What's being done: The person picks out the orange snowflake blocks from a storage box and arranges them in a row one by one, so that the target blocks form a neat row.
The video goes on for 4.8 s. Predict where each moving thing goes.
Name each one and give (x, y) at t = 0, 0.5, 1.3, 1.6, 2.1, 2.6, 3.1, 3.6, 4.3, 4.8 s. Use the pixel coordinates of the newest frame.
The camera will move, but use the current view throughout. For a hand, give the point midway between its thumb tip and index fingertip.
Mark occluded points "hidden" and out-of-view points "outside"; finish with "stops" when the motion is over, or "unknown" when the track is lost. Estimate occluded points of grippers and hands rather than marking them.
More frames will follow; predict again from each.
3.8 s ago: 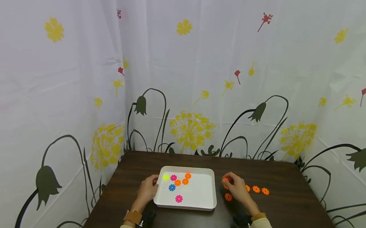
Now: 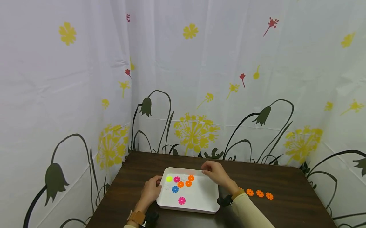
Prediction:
orange snowflake block: (188, 184) (188, 184) (188, 184) (188, 184) (188, 183) (189, 183) (192, 181) (200, 176) (218, 176) (229, 182)
right hand: (194, 169) (187, 171) (181, 178) (180, 180) (180, 183) (180, 184) (183, 182) (190, 178) (207, 176) (219, 180)

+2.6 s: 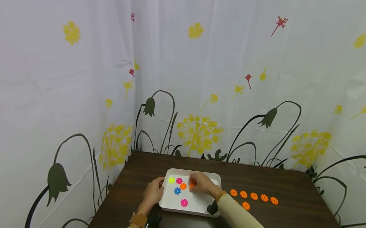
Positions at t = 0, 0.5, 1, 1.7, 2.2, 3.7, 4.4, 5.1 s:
orange snowflake block: (192, 185) (194, 183) (203, 178) (221, 178) (232, 186) (258, 204) (257, 207) (257, 207)
right hand: (183, 186) (185, 184) (193, 180) (210, 178) (223, 183) (245, 202) (245, 201) (240, 183)

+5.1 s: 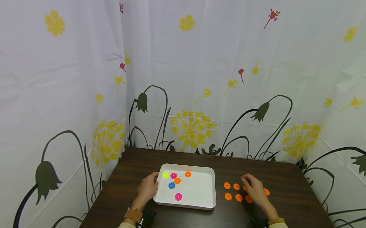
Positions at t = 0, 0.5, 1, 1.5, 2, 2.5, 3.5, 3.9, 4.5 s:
right hand: (233, 177) (213, 172) (203, 167) (195, 165) (186, 168) (182, 169) (180, 173) (179, 174) (181, 176)

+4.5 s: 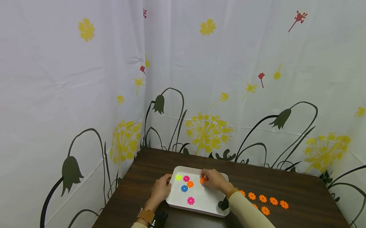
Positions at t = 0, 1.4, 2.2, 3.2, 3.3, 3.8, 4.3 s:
orange snowflake block: (203, 181) (214, 174) (243, 180) (278, 201) (279, 203) (278, 210) (277, 212)
right hand: (194, 180) (205, 173) (233, 178) (265, 197) (267, 199) (266, 203) (264, 206)

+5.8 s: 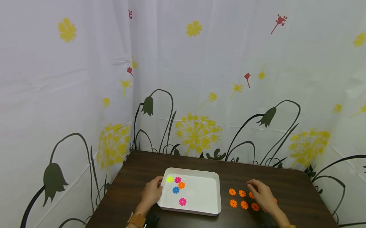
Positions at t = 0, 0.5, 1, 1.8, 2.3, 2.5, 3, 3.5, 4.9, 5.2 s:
orange snowflake block: (182, 186) (182, 186) (182, 186) (182, 186) (182, 186) (182, 186) (182, 186) (182, 185) (189, 176) (196, 175)
right hand: (238, 183) (220, 178) (206, 173) (192, 169) (186, 172) (184, 173) (175, 180) (174, 184) (180, 175) (186, 174)

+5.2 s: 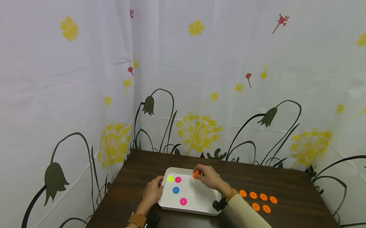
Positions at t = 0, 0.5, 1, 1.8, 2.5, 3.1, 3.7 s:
orange snowflake block: (196, 175) (204, 175) (215, 174) (235, 180) (253, 187) (269, 198) (275, 205)
right hand: (187, 174) (194, 173) (206, 172) (225, 177) (244, 184) (259, 194) (264, 200)

